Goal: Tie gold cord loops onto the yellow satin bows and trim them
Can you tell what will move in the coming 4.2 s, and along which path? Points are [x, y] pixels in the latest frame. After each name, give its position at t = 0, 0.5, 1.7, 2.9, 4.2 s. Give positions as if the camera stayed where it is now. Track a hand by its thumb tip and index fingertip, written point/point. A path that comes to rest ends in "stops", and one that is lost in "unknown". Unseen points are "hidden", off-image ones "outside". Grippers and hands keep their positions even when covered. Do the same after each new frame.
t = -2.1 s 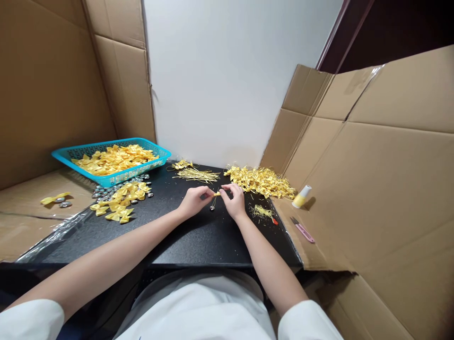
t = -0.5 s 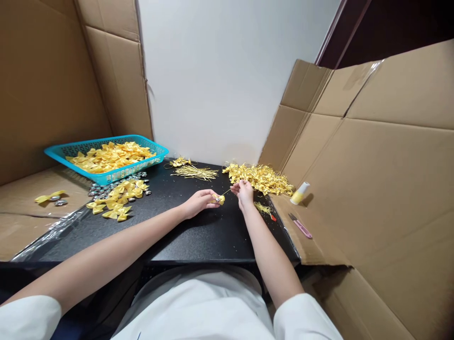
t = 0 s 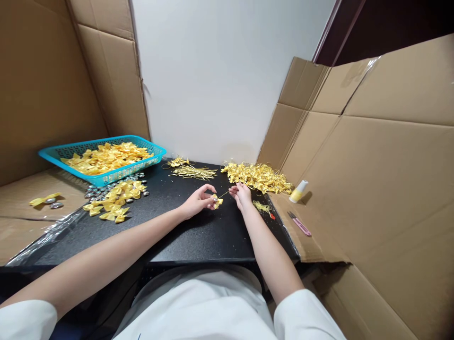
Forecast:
yellow satin bow with bell: [217, 201] [221, 204] [216, 198] [218, 215] [215, 214]
left hand: [219, 198]/[216, 194] [222, 203]/[221, 204] [220, 202]/[217, 199] [220, 219]/[217, 217] [201, 191]/[199, 185]
right hand: [236, 180]/[238, 184] [235, 181]/[237, 184] [239, 177]/[239, 181] [213, 190]/[216, 188] [201, 168]/[201, 168]

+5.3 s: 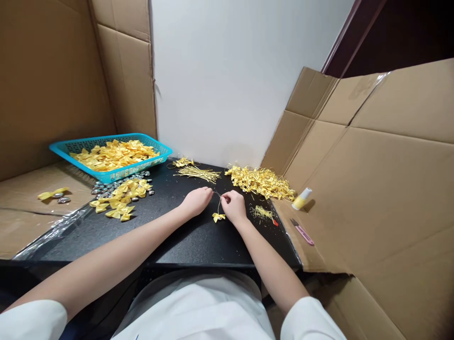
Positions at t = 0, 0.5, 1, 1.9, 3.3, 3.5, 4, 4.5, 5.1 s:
left hand: [212, 194]/[210, 199] [216, 191]/[214, 197] [218, 194]/[214, 196] [213, 187]/[216, 186] [221, 195]/[222, 189] [220, 192]/[222, 188] [219, 194]/[224, 189] [220, 198]/[226, 191] [219, 197]/[225, 190]

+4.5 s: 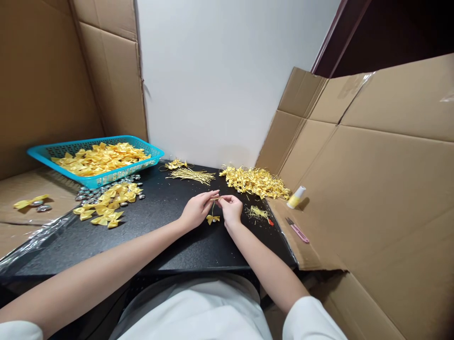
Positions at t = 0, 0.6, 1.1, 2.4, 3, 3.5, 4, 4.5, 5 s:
yellow satin bow with bell: [213, 218] [213, 218] [213, 218] [213, 218] [213, 218] [213, 218] [214, 219] [212, 209] [214, 204]
left hand: [214, 200]/[220, 192] [214, 199]/[219, 192] [213, 197]/[215, 192] [215, 197]/[215, 197] [212, 196]/[214, 197] [213, 197]/[213, 198] [215, 218]/[212, 217] [215, 208]/[210, 209] [216, 207]/[212, 206]
right hand: [218, 198]/[221, 198] [218, 196]/[221, 197] [216, 197]/[220, 197] [217, 195]/[215, 195] [217, 195]/[216, 198] [216, 197]/[214, 200] [218, 200]/[217, 202] [215, 206]/[214, 207] [217, 203]/[217, 204]

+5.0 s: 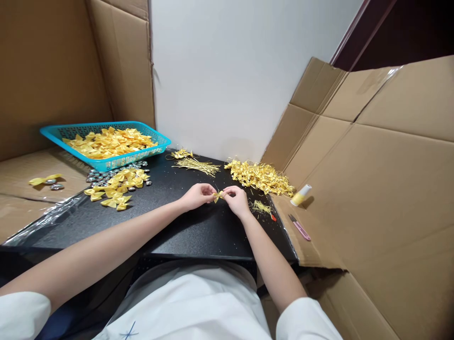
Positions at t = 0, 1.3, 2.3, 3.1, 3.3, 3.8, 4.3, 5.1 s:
yellow satin bow with bell: [219, 195] [219, 191] [217, 202] [216, 198] [215, 194] [217, 185] [216, 190] [219, 199]
gold cord piece: [219, 192] hidden [215, 191] [213, 186] [211, 185] [219, 193] [225, 189] [228, 192]
left hand: [220, 198]/[216, 197] [223, 195]/[215, 190] [218, 201]/[212, 203] [217, 197]/[212, 199] [216, 194]/[211, 196] [217, 186]/[212, 187] [217, 191]/[214, 191] [219, 200]/[214, 202]
right hand: [221, 194]/[221, 195] [220, 192]/[219, 192] [219, 194]/[215, 194] [216, 190]/[215, 192] [222, 188]/[221, 191] [224, 189]/[222, 190] [235, 179]/[235, 181] [237, 174]/[239, 179]

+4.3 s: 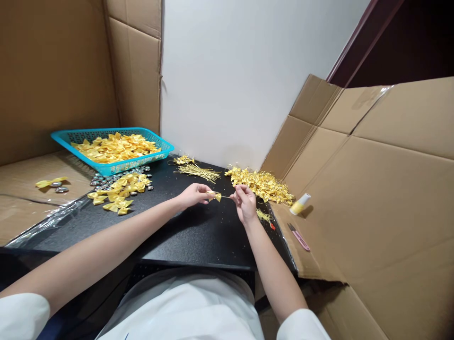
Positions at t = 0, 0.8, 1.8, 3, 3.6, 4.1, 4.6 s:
yellow satin bow with bell: [217, 196] [219, 206] [222, 209] [221, 198] [220, 212] [221, 206] [218, 194]
gold cord piece: [226, 196] [228, 199] [229, 200] [225, 208] [221, 196] [217, 188] [213, 187]
left hand: [218, 197]/[214, 198] [219, 207]/[214, 209] [221, 211]/[215, 212] [219, 199]/[217, 198] [217, 215]/[218, 212] [218, 209]/[219, 206] [216, 195]/[214, 193]
right hand: [236, 187]/[235, 188] [238, 182]/[239, 187] [236, 181]/[239, 187] [239, 199]/[239, 204] [221, 196]/[223, 201] [216, 190]/[219, 195] [227, 194]/[226, 200]

